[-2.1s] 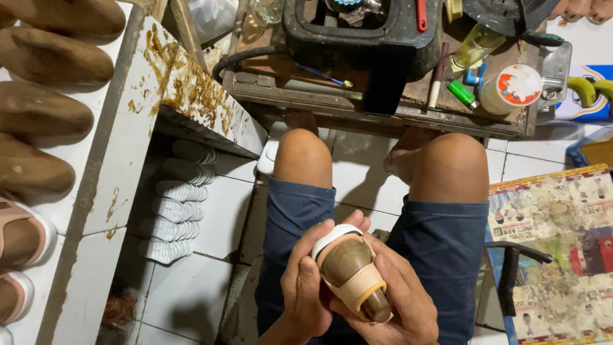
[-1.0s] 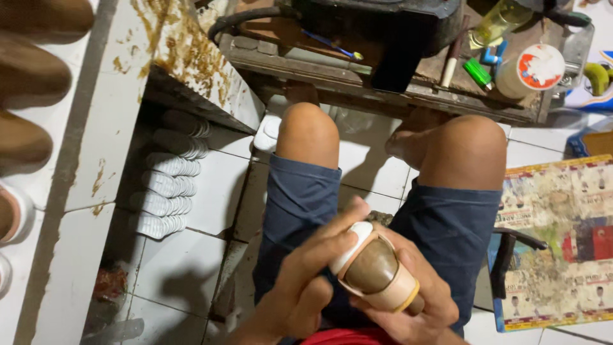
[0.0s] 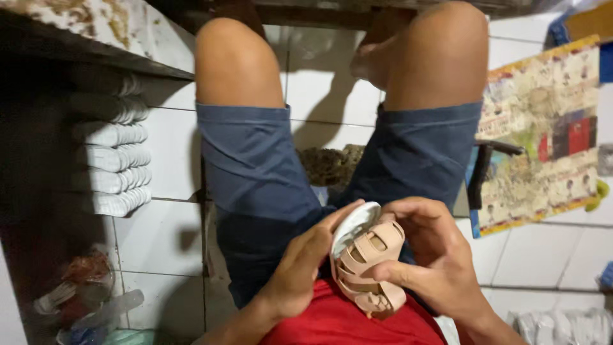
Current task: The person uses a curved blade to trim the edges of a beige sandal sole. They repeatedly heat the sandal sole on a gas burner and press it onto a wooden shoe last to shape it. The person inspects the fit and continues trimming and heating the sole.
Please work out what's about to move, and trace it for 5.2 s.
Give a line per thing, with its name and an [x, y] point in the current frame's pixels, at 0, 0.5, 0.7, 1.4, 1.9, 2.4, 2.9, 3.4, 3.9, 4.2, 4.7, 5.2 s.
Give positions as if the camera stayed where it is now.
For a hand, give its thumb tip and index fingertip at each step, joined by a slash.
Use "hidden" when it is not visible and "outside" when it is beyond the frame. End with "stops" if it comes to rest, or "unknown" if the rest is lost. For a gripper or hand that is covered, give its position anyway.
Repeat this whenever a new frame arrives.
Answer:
beige sandal with white sole on a shoe last: [369, 259] [355, 259] [354, 262] [324, 211] [360, 62] [350, 65] [345, 152] [332, 212] [327, 222] [350, 231] [387, 229] [354, 176]
dark cobbler's hammer with a curved flat blade: [483, 161] [483, 161] [483, 161] [483, 161] [483, 161] [483, 161] [483, 161] [483, 161] [483, 161] [483, 161] [484, 163] [463, 157]
left hand: [328, 234]/[358, 208] [318, 230]/[345, 219] [313, 232]/[343, 224] [317, 201]/[317, 131] [361, 102]/[349, 14] [372, 84]/[354, 31] [318, 173]/[289, 82] [344, 235]/[329, 153] [339, 238]/[326, 168] [387, 257]/[355, 188] [418, 284]/[390, 207] [342, 159]/[359, 135]
right hand: [379, 273]/[392, 218] [360, 265]/[378, 220] [358, 267]/[378, 221] [346, 277]/[326, 221] [384, 103]/[435, 37] [383, 96]/[400, 68] [353, 217]/[364, 147] [383, 209]/[382, 156] [385, 209]/[369, 179] [398, 223]/[393, 187] [475, 147]/[486, 124] [415, 158]/[390, 146]

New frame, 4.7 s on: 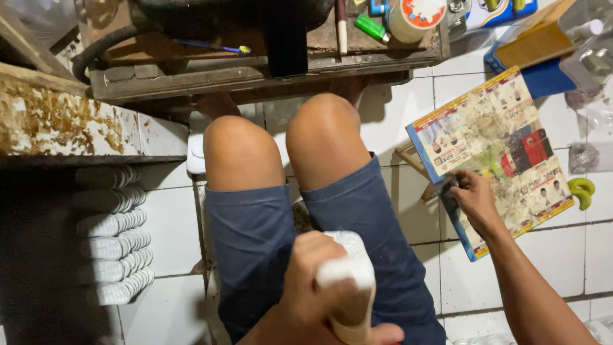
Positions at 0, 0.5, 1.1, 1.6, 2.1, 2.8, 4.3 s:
beige sandal with white sole on a shoe last: [349, 283] [321, 236] [317, 232] [320, 229] [336, 265] [333, 250] [324, 242]
dark cobbler's hammer with a curved flat blade: [452, 192] [409, 198] [430, 236] [437, 264] [452, 251] [415, 193] [432, 260]
left hand: [390, 329]/[342, 265] [306, 223]/[322, 196] [299, 218]/[321, 192] [287, 201]/[309, 182] [279, 226]/[312, 226] [346, 280]/[332, 240] [316, 220]/[329, 216]
right hand: [438, 179]/[443, 158] [367, 211]/[347, 204] [383, 252]/[361, 237] [396, 268]/[378, 252] [428, 250]/[395, 239] [397, 213]/[364, 216] [377, 258]/[361, 241]

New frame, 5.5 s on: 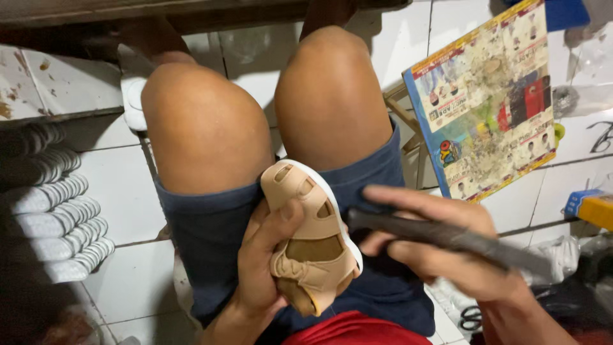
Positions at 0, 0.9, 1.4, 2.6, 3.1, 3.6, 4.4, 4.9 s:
beige sandal with white sole on a shoe last: [311, 240] [299, 226] [303, 230] [310, 234] [314, 232] [310, 226] [330, 222] [338, 226]
dark cobbler's hammer with a curved flat blade: [445, 238] [443, 266] [439, 236] [452, 190] [475, 192] [471, 221] [477, 173] [475, 133]
left hand: [290, 204]/[321, 201] [283, 199]/[309, 190] [294, 211]/[310, 191] [312, 215]/[318, 193] [332, 219]/[325, 195] [331, 212]/[318, 194] [361, 240]/[326, 204] [366, 249]/[336, 205]
right hand: [397, 249]/[371, 211] [380, 267]/[360, 242] [382, 247]/[355, 225] [403, 212]/[361, 190] [395, 214]/[365, 188] [389, 213]/[368, 185] [418, 210]/[381, 190] [409, 192]/[368, 186]

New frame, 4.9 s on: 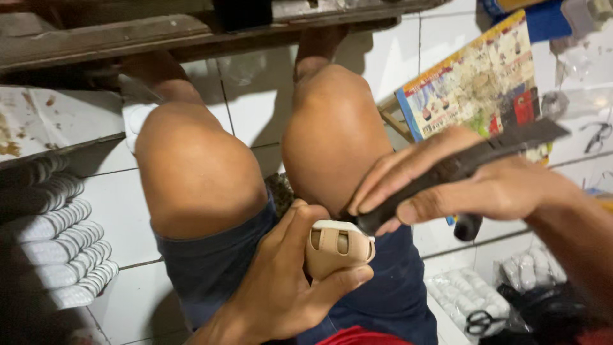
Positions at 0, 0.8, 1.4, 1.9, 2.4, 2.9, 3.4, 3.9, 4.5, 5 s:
beige sandal with white sole on a shoe last: [338, 251] [254, 231] [258, 201] [262, 211] [262, 219] [269, 214] [274, 219] [295, 256] [287, 244] [288, 250]
dark cobbler's hammer with a curved flat blade: [460, 168] [445, 233] [428, 292] [427, 282] [429, 256] [429, 273] [428, 236] [454, 240] [429, 247] [420, 229]
left hand: [365, 273]/[335, 231] [267, 267]/[216, 171] [274, 196]/[208, 163] [293, 210]/[192, 170] [310, 219]/[191, 190] [310, 217]/[209, 174] [317, 237]/[224, 179] [302, 276]/[247, 176] [284, 258]/[276, 182] [297, 256]/[295, 191]
right hand: [402, 224]/[364, 216] [430, 226]/[383, 211] [375, 252]/[361, 214] [381, 269]/[356, 238] [382, 258]/[355, 232] [390, 272]/[360, 239] [388, 249]/[352, 230] [411, 261]/[372, 236] [376, 255]/[353, 236] [362, 250]/[340, 229]

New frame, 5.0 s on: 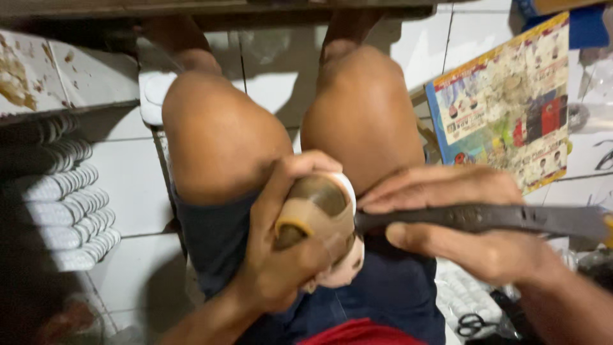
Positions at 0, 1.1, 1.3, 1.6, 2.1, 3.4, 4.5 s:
beige sandal with white sole on a shoe last: [320, 228] [332, 239] [359, 251] [385, 251] [410, 251] [391, 241] [380, 239]
dark cobbler's hammer with a curved flat blade: [471, 218] [480, 200] [487, 149] [469, 149] [482, 171] stops
left hand: [332, 234]/[330, 168] [357, 276]/[352, 184] [386, 318]/[357, 189] [430, 324]/[381, 185] [453, 313]/[413, 175] [385, 217]/[399, 169] [387, 271]/[374, 200]
right hand: [397, 236]/[372, 213] [428, 222]/[398, 199] [463, 139]/[454, 117] [457, 137]/[473, 117] [407, 299]/[445, 255] [389, 291]/[430, 339] [392, 251]/[367, 181]

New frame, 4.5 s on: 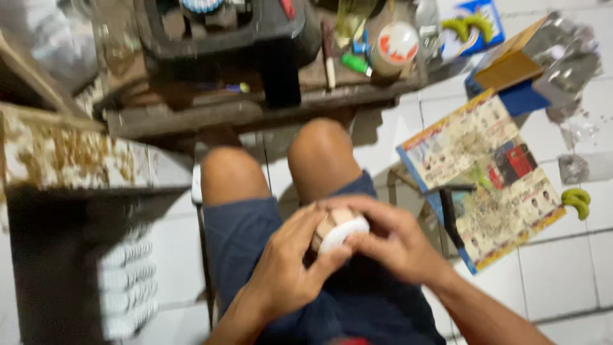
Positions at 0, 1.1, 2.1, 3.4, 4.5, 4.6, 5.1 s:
beige sandal with white sole on a shoe last: [340, 233] [340, 250] [330, 238] [316, 246] [307, 239] stops
left hand: [343, 250]/[332, 207] [353, 255]/[306, 227] [333, 248]/[295, 237] [313, 256]/[289, 219] [285, 236]/[285, 205] [285, 234]/[285, 204] [284, 228]/[284, 201]
right hand: [349, 239]/[331, 199] [339, 267]/[364, 230] [331, 260]/[348, 221] [329, 260]/[337, 228] [330, 261]/[330, 225] [328, 261]/[328, 225] [325, 258]/[325, 221]

